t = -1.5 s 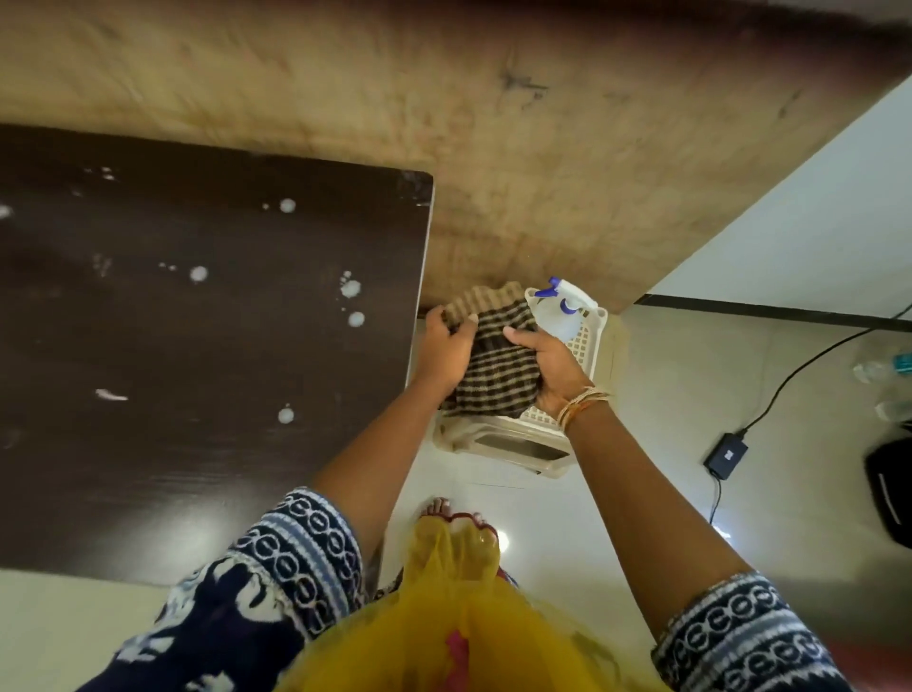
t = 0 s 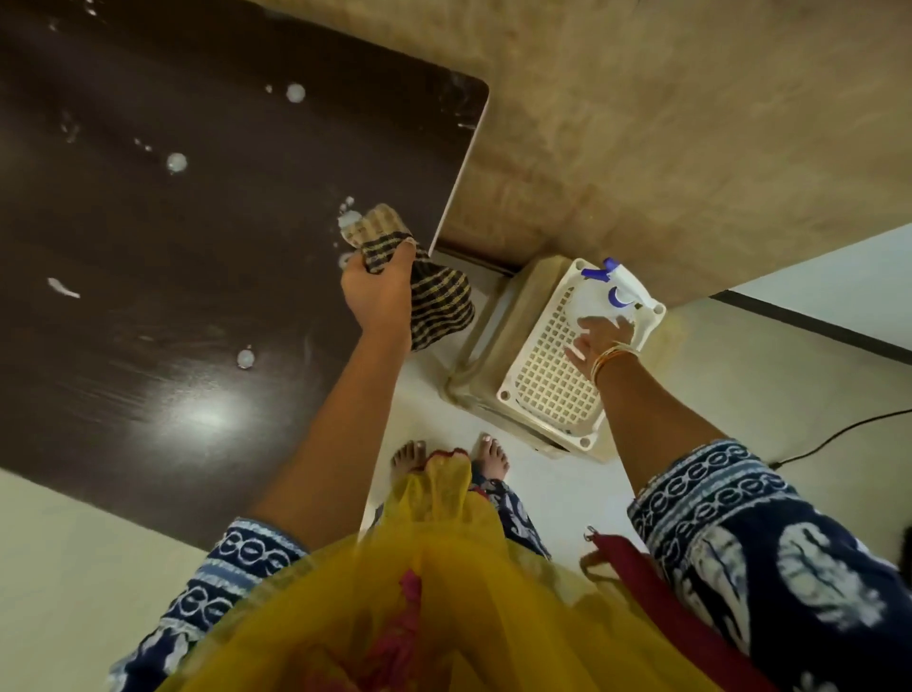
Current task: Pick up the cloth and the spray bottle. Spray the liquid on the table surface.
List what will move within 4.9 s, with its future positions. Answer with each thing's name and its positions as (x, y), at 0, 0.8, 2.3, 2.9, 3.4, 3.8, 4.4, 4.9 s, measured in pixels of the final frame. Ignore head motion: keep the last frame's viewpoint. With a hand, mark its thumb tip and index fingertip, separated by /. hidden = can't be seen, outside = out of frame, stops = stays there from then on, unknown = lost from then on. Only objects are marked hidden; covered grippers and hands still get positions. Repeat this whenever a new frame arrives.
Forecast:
brown and black checked cloth: (419, 280) (392, 287) outside outside outside outside outside outside
white spray bottle with blue trigger: (606, 297) (540, 308) outside outside outside outside outside outside
left hand: (407, 245)/(389, 246) (380, 248)/(366, 244) outside outside outside outside outside outside
right hand: (584, 313)/(593, 308) (538, 271)/(550, 281) outside outside outside outside outside outside

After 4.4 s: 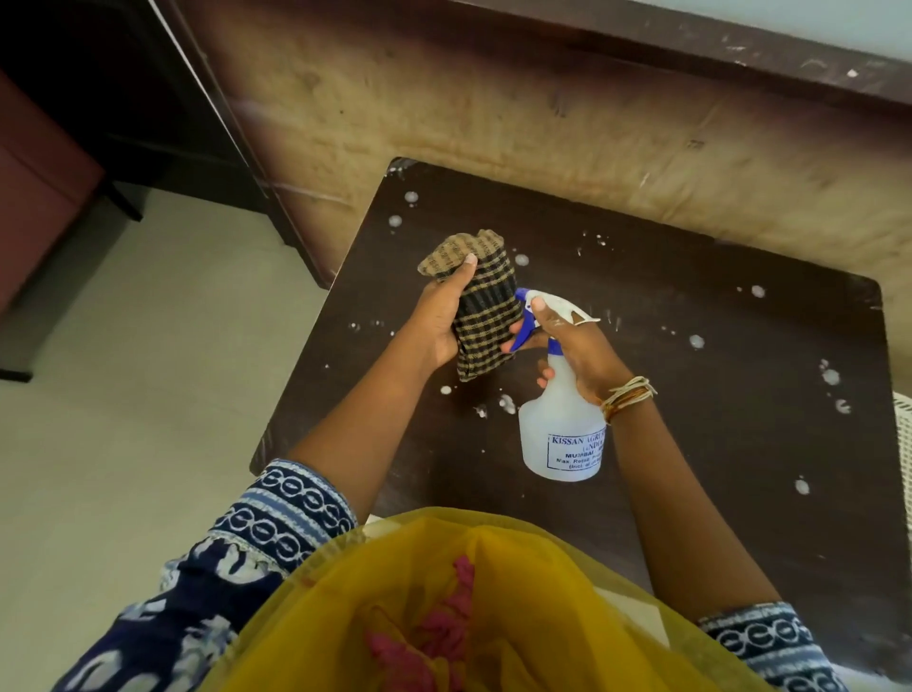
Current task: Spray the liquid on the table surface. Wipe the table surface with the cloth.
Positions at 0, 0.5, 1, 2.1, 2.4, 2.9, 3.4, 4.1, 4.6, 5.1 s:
brown and black checked cloth: (480, 300) (472, 289) (478, 287) (496, 287) (511, 292) (530, 300) (544, 308) (507, 304) (492, 224) (455, 250)
white spray bottle with blue trigger: (560, 401) (569, 395) (588, 398) (594, 394) (607, 370) (680, 305) (683, 321) (686, 336) stops
left hand: (480, 264)/(489, 271) (468, 255)/(481, 261) (475, 251)/(488, 259) (496, 250)/(506, 260) (511, 257)/(520, 268) (529, 263)/(535, 276) (545, 271)/(545, 287) (509, 272)/(507, 279) (415, 243)/(404, 228) (383, 249)/(365, 223)
right hand: (535, 298)/(518, 299) (534, 295)/(519, 303) (547, 300)/(536, 303) (575, 298)/(558, 300) (616, 283)/(602, 285) (695, 245)/(701, 242) (692, 295)/(717, 290) (512, 297)/(503, 290) (467, 204)/(476, 200) (418, 243)/(434, 215)

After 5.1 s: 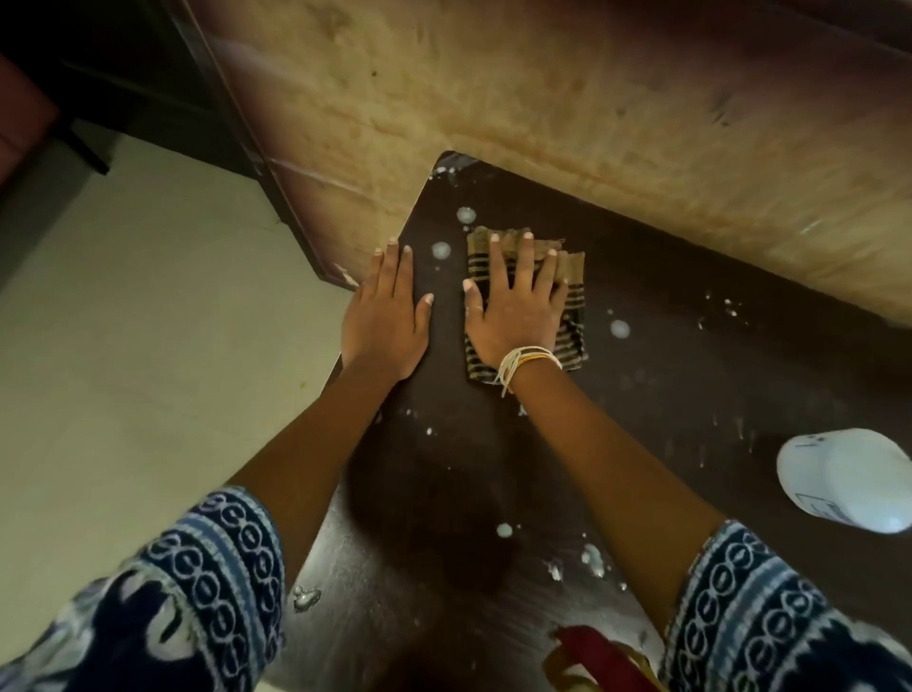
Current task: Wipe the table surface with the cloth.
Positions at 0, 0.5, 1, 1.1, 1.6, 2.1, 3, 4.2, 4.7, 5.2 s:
brown and black checked cloth: (526, 302) (578, 241) (559, 230) (583, 242) (571, 248) (488, 288) (390, 415) (598, 271) (464, 411) (505, 393)
left hand: (423, 293)/(398, 249) (420, 290)/(400, 245) (421, 291)/(402, 247) (422, 290)/(401, 246) (421, 292)/(401, 248) (417, 297)/(401, 253) (311, 447)/(302, 448) (304, 442)/(295, 449) (306, 443)/(297, 446) (301, 446)/(307, 445)
right hand: (473, 287)/(498, 245) (531, 212)/(555, 182) (521, 205)/(539, 175) (546, 208)/(574, 185) (530, 227)/(544, 195) (441, 282)/(454, 243) (333, 434)/(326, 386) (557, 259)/(581, 228) (433, 417)/(426, 363) (449, 382)/(471, 335)

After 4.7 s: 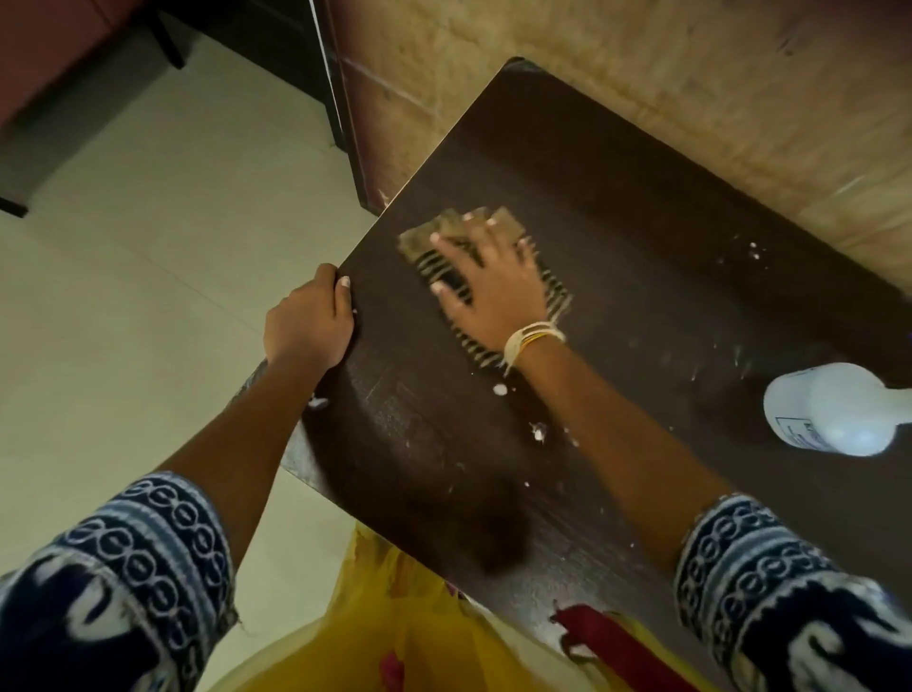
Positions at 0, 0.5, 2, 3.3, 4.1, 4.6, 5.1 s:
brown and black checked cloth: (484, 284) (525, 277) (504, 345) (471, 364) (464, 378) (466, 419) (413, 412)
left hand: (341, 276)/(330, 284) (335, 278)/(338, 289) (278, 326)/(297, 340) (246, 379)/(256, 401) (229, 388)/(246, 406) (241, 399)/(254, 380) (318, 460)/(321, 411)
right hand: (456, 279)/(459, 234) (476, 253)/(505, 219) (442, 320)/(479, 285) (430, 342)/(471, 309) (427, 353)/(468, 322) (438, 406)/(476, 368) (364, 402)/(390, 356)

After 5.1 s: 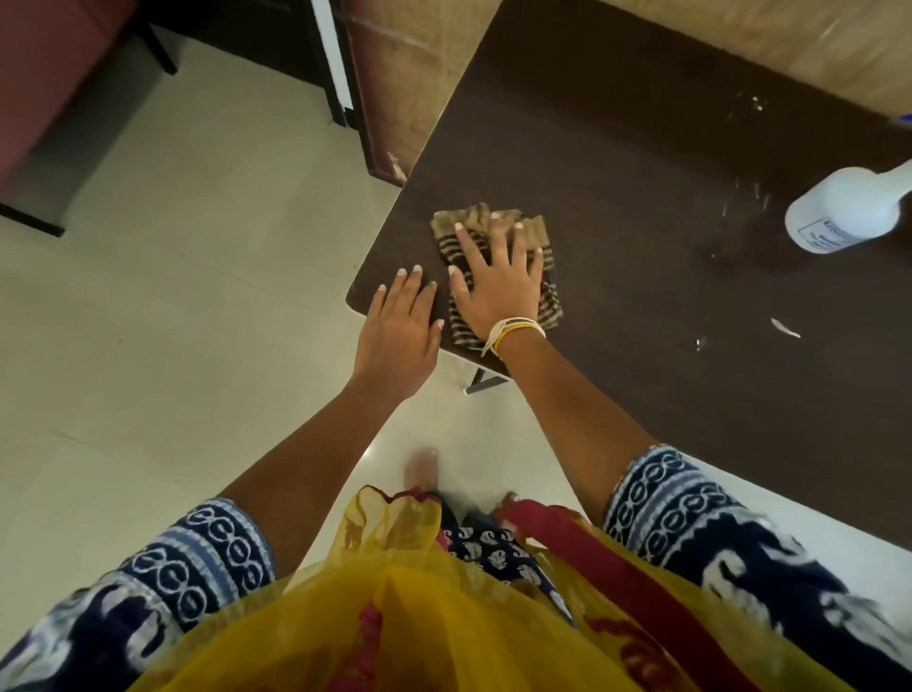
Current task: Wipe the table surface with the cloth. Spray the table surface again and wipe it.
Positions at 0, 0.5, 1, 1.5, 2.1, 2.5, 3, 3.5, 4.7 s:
brown and black checked cloth: (497, 277) (720, 344) (709, 375) (702, 378) (713, 299) (742, 219) (796, 158) (786, 145) (698, 139)
white spray bottle with blue trigger: (862, 201) (862, 201) (862, 201) (862, 201) (862, 201) (862, 201) (865, 217) (852, 264) (773, 183)
left hand: (433, 319)/(425, 285) (542, 349)/(532, 304) (530, 371)/(521, 323) (600, 359)/(595, 336) (752, 273)/(714, 287) (771, 213)/(730, 210) (823, 110)/(809, 149) (803, 104)/(798, 131) (703, 96)/(703, 126)
right hand: (458, 272)/(469, 236) (687, 318)/(722, 299) (677, 361)/(697, 326) (748, 351)/(725, 339) (757, 286)/(737, 252) (884, 195)/(909, 202) outside/(906, 112) (874, 151)/(839, 154) (798, 72)/(778, 65)

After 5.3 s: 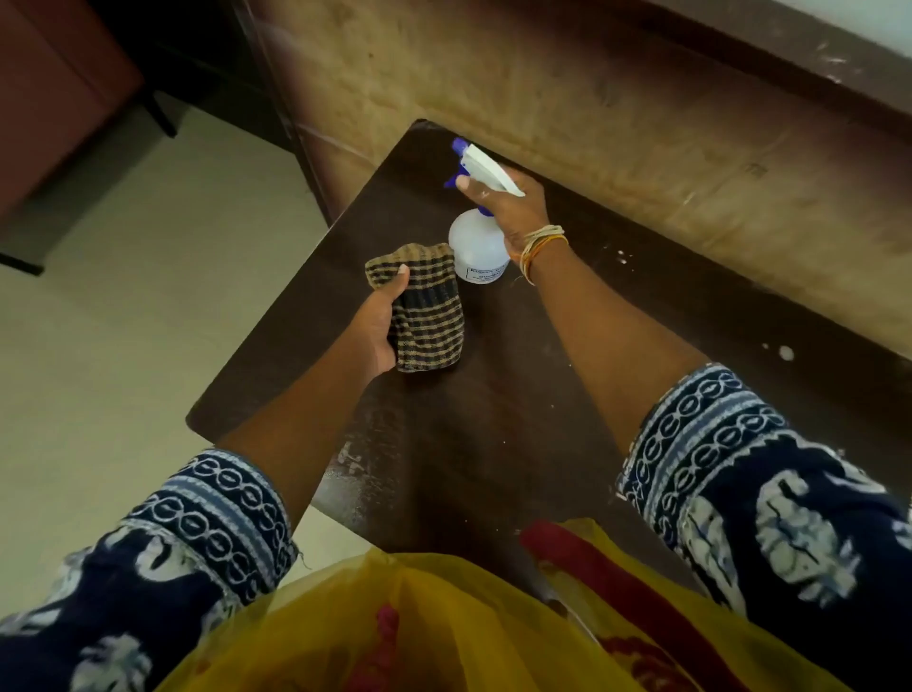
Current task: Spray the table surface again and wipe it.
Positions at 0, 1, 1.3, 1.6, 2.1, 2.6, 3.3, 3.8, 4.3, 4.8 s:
brown and black checked cloth: (423, 305) (634, 334) (583, 354) (592, 333) (585, 266) (663, 270) (697, 329) (817, 369) (702, 331) (737, 371)
left hand: (415, 270)/(433, 291) (533, 330)/(532, 326) (519, 319)/(527, 306) (528, 307)/(532, 282) (535, 307)/(530, 282) (533, 308)/(531, 281) (593, 360)/(596, 329) (654, 388)/(650, 351) (655, 390)/(648, 357) (655, 392)/(651, 360)
right hand: (457, 194)/(472, 179) (596, 321)/(602, 338) (543, 367)/(556, 336) (565, 336)/(579, 303) (554, 281)/(557, 251) (616, 249)/(634, 225) (660, 319)/(679, 292) (791, 360)/(802, 332) (676, 347)/(669, 313) (699, 391)/(704, 353)

